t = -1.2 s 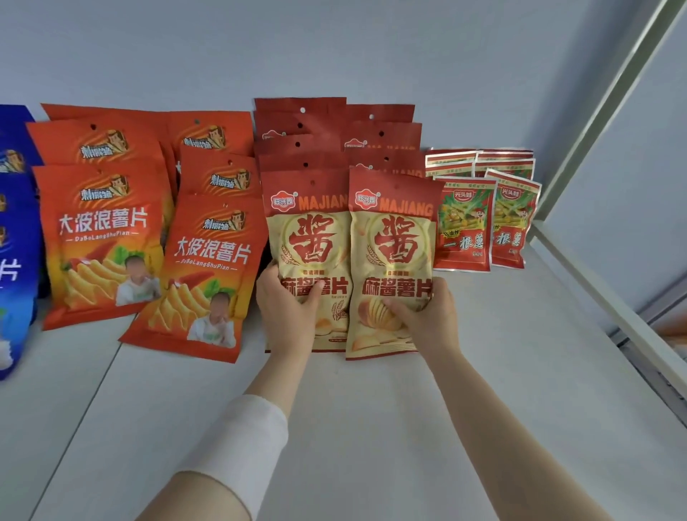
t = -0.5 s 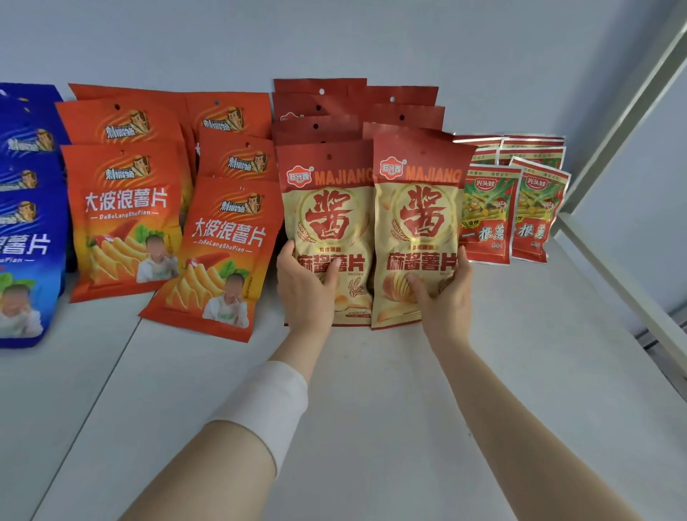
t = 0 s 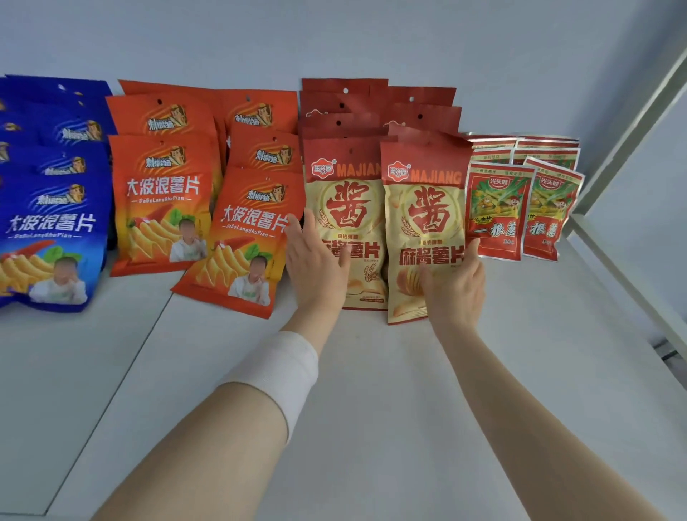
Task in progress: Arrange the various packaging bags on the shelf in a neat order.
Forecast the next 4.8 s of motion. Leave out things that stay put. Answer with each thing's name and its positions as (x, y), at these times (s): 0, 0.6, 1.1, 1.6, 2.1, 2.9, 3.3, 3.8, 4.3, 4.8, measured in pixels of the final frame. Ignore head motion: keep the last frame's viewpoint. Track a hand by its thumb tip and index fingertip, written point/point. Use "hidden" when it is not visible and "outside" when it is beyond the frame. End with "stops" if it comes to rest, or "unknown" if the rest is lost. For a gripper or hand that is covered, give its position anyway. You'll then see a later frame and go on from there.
orange wavy chip bag: (163, 204) (163, 204) (163, 204) (167, 204) (180, 194) (192, 200) stops
orange wavy chip bag: (244, 240) (244, 240) (244, 240) (249, 224) (257, 206) stops
blue wavy chip bag: (48, 243) (48, 243) (48, 243) (48, 243) (48, 243) (48, 243) (48, 243) (70, 247) (82, 220) (71, 219)
left hand: (347, 243)/(303, 207) (170, 220)/(173, 201) (156, 222)/(142, 199) (184, 224)/(143, 185) (189, 216)/(150, 175) (108, 189)/(104, 164) outside outside outside outside
right hand: (422, 263)/(479, 236) (264, 206)/(280, 187) (212, 236)/(256, 202) (224, 248)/(291, 214) (242, 235)/(286, 197) (200, 208)/(219, 191) (38, 201)/(62, 182) (27, 256)/(110, 216) (59, 236)/(121, 206) (57, 237)/(101, 215)

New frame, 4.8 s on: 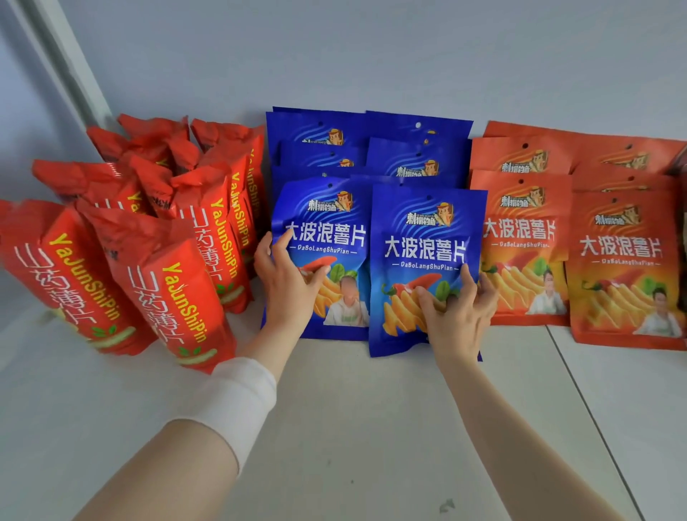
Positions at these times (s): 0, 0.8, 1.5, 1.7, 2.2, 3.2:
blue wavy chip bag: (325, 257) (325, 275) stops
blue wavy chip bag: (425, 270) (429, 285) stops
red yam chip pouch: (69, 277) (69, 277) (69, 277) (69, 277) (71, 277) (90, 272)
red yam chip pouch: (166, 288) (166, 288) (166, 288) (166, 288) (204, 277) (208, 269)
left hand: (325, 267)/(286, 232) (330, 241)/(332, 213) outside (18, 274)/outside (98, 283)/(39, 236) (112, 280)/(57, 231)
right hand: (418, 289)/(464, 267) (409, 268)/(444, 233) (252, 299)/(255, 246) (172, 360)/(237, 271) (191, 325)/(232, 284) (197, 313)/(236, 270)

